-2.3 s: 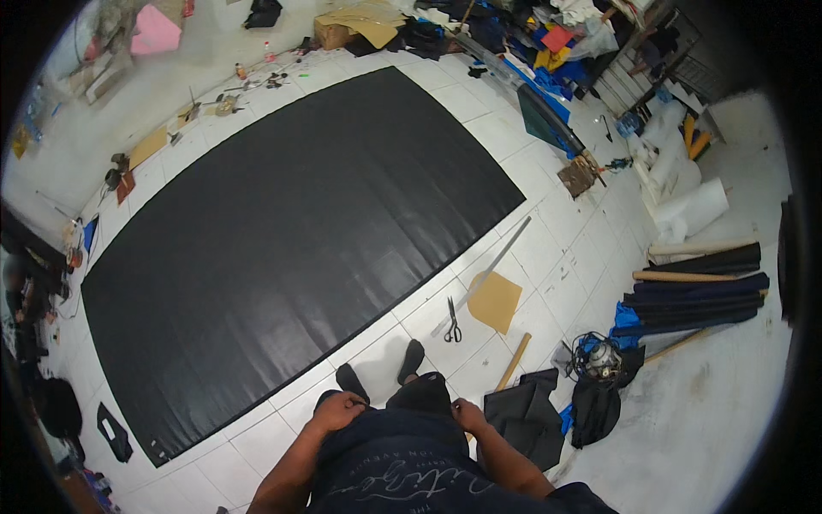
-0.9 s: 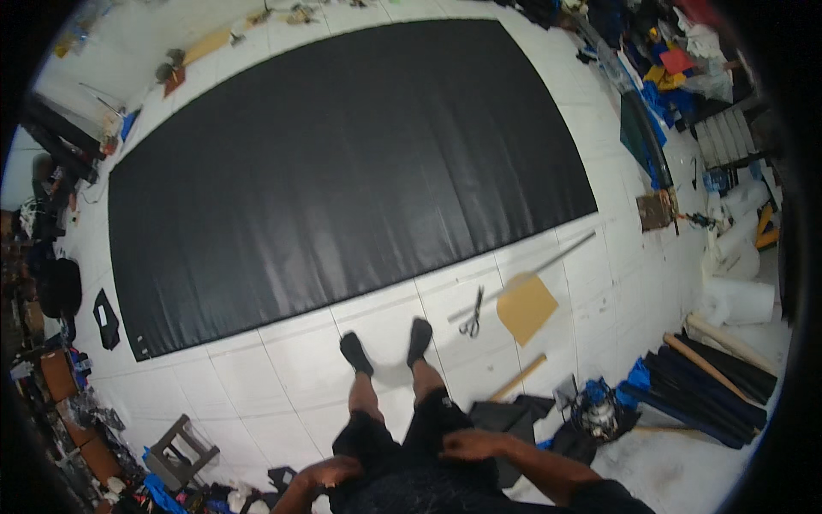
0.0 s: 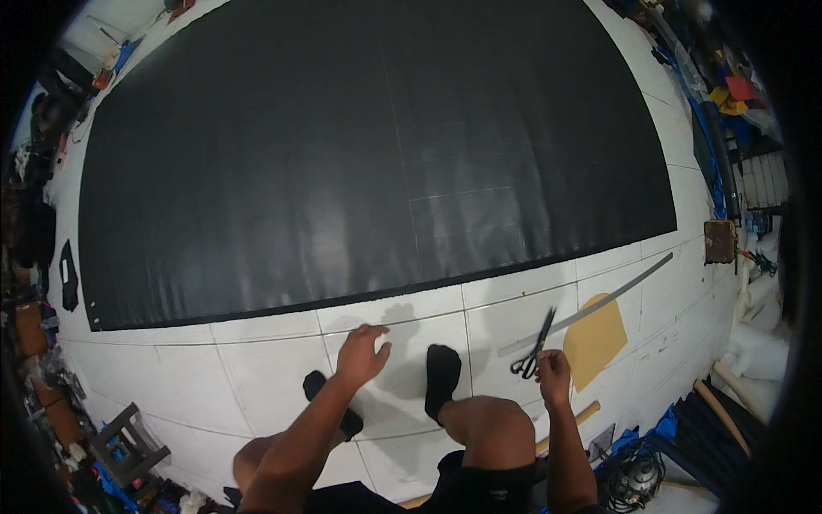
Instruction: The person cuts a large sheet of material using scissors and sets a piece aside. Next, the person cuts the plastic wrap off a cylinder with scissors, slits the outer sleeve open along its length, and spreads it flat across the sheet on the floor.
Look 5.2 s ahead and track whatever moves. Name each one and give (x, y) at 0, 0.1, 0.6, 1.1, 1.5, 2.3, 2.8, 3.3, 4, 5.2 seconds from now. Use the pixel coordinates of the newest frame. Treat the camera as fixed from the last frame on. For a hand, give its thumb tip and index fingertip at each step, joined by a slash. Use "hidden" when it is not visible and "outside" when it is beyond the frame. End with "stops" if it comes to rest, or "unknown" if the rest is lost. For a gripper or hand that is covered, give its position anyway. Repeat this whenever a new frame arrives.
black-handled scissors: (537, 350) (549, 349) (553, 349) (529, 344) (454, 333) (426, 329) (424, 327) (425, 322) stops
left hand: (391, 347)/(390, 334) (406, 326)/(408, 310) (417, 292)/(419, 281) (403, 286)/(404, 282) (406, 287)/(408, 281) stops
right hand: (542, 350)/(543, 354) (538, 363)/(543, 359) (528, 373)/(542, 370) (514, 362)/(515, 357) (452, 356)/(455, 358) (420, 342)/(426, 352) (417, 340)/(423, 349) (415, 338)/(424, 345) stops

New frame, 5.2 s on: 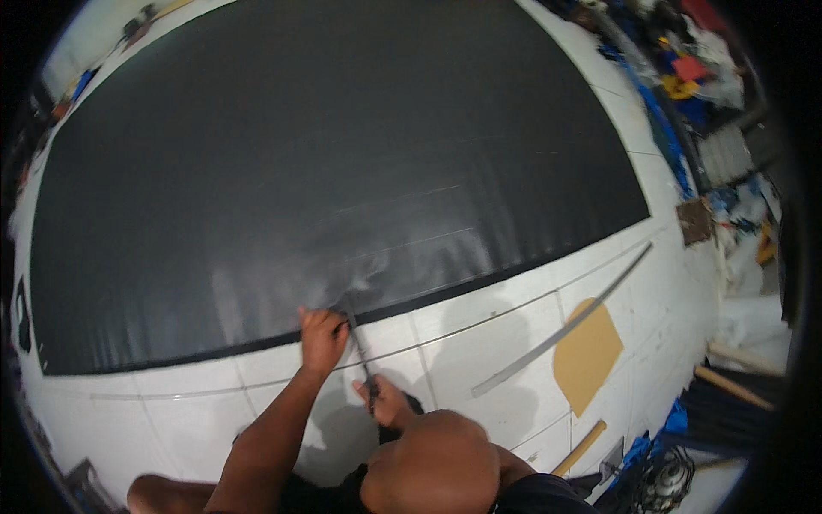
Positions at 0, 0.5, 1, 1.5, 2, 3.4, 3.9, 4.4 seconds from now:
black-handled scissors: (365, 364) (363, 363) (358, 342) (343, 300) (331, 248) (301, 115) (302, 116) (301, 87)
left hand: (344, 328)/(344, 322) (340, 327)/(342, 323) (343, 343)/(344, 326) (343, 357)/(339, 329) (342, 362)/(341, 329) (351, 358)/(345, 334) (293, 177)/(275, 161) (300, 194)/(282, 176)
right hand: (355, 383)/(368, 395) (352, 378)/(365, 390) (348, 361)/(362, 374) (334, 322)/(349, 340) (320, 270)/(337, 290) (287, 119)/(297, 140) (290, 123)/(300, 145) (291, 94)/(301, 111)

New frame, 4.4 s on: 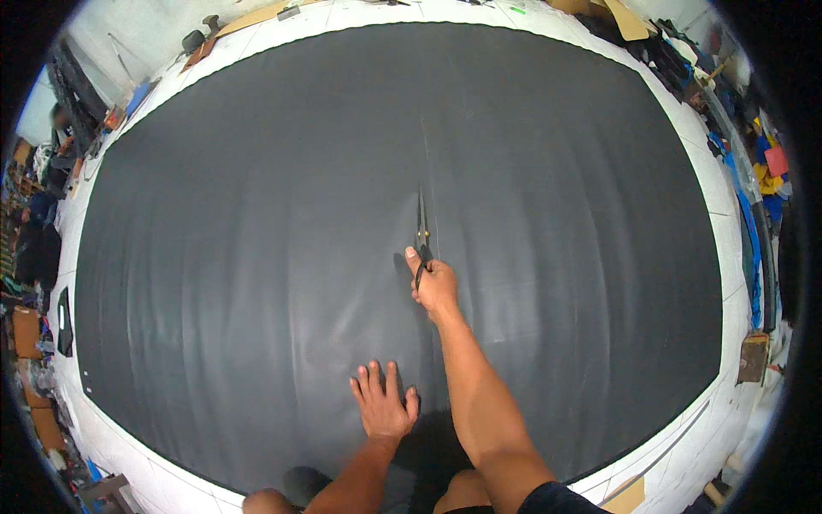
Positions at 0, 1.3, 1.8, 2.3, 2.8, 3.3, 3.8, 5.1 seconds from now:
black-handled scissors: (423, 239) (407, 118) (404, 79) (396, 43) (391, 27) (388, 20) (395, 9) (595, 395)
left hand: (411, 391)/(391, 366) (382, 175)/(367, 155) (385, 181)/(371, 162) (386, 189)/(371, 168) (389, 196)/(373, 176) (394, 201)/(378, 184) (398, 198)/(381, 178) (292, 404)/(290, 383)
right hand: (409, 251)/(420, 275) (402, 170)/(413, 194) (402, 137)/(412, 157) (396, 85)/(404, 104) (392, 55)/(399, 71) (389, 34)/(396, 48) (398, 36)/(406, 48) (540, 398)/(556, 388)

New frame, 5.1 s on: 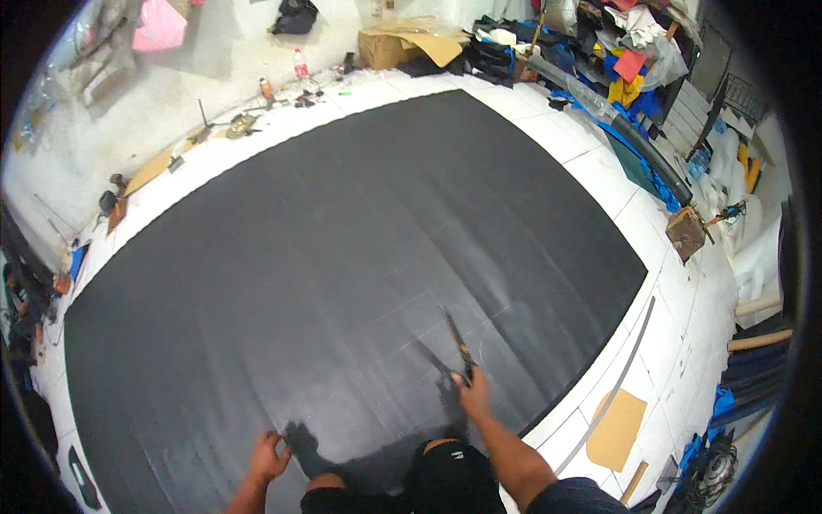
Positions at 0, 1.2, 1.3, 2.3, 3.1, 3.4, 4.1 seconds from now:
black-handled scissors: (464, 352) (546, 499) (543, 499) (549, 503) stops
cut piece of black leather-like sheet: (495, 244) (495, 244) (495, 244) (491, 289) hidden hidden hidden
left hand: (288, 449)/(282, 435) outside outside outside unknown
right hand: (453, 377)/(468, 367) (523, 503)/(529, 499) (524, 501)/(531, 497) (544, 384)/(543, 388) unknown

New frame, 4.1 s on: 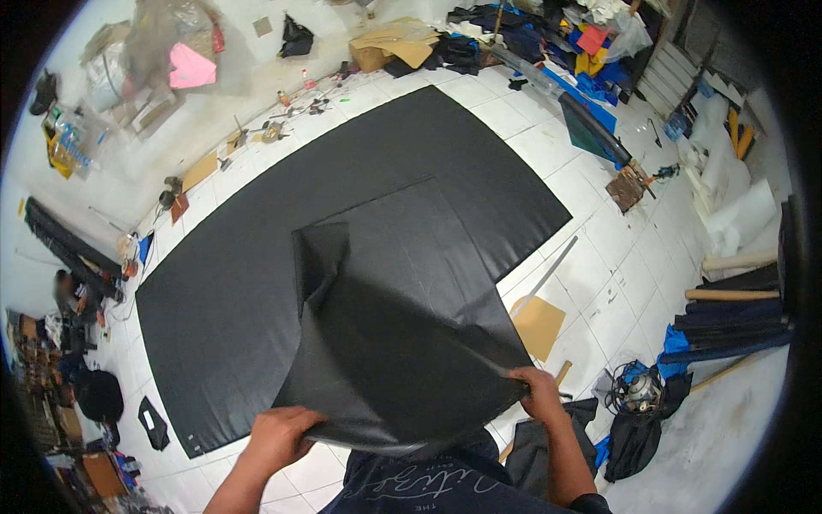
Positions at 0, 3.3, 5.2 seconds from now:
cut piece of black leather-like sheet: (398, 328) (667, 411) outside

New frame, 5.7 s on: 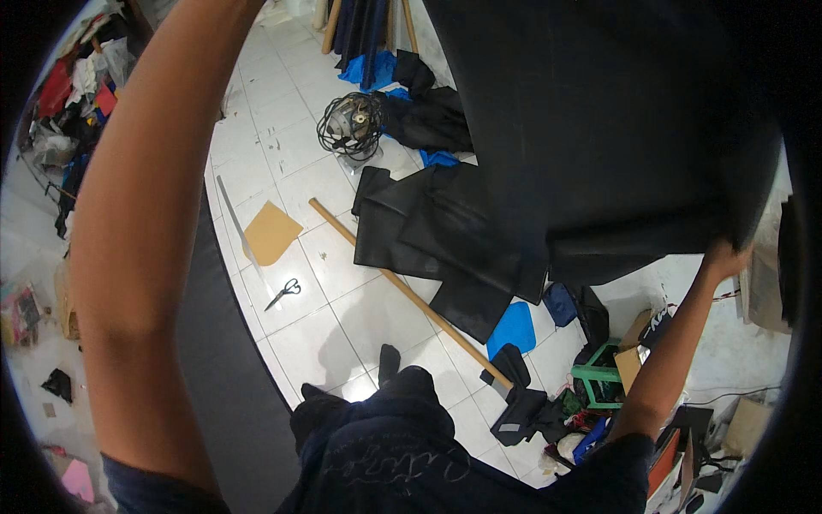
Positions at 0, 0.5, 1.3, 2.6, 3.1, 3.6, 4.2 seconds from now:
cut piece of black leather-like sheet: (610, 135) (447, 277) (233, 241) stops
left hand: outside (339, 323)/(341, 300) (298, 468)/(299, 469) (186, 447)/(194, 440) (146, 442)/(155, 442) (128, 412)/(136, 414) (96, 356)/(103, 359)
right hand: (730, 229)/(738, 229) (561, 319)/(563, 309) (352, 332)/(361, 323) (180, 330)/(193, 333) (126, 356)/(138, 352) (128, 328)/(133, 325) (103, 286)/(109, 290)

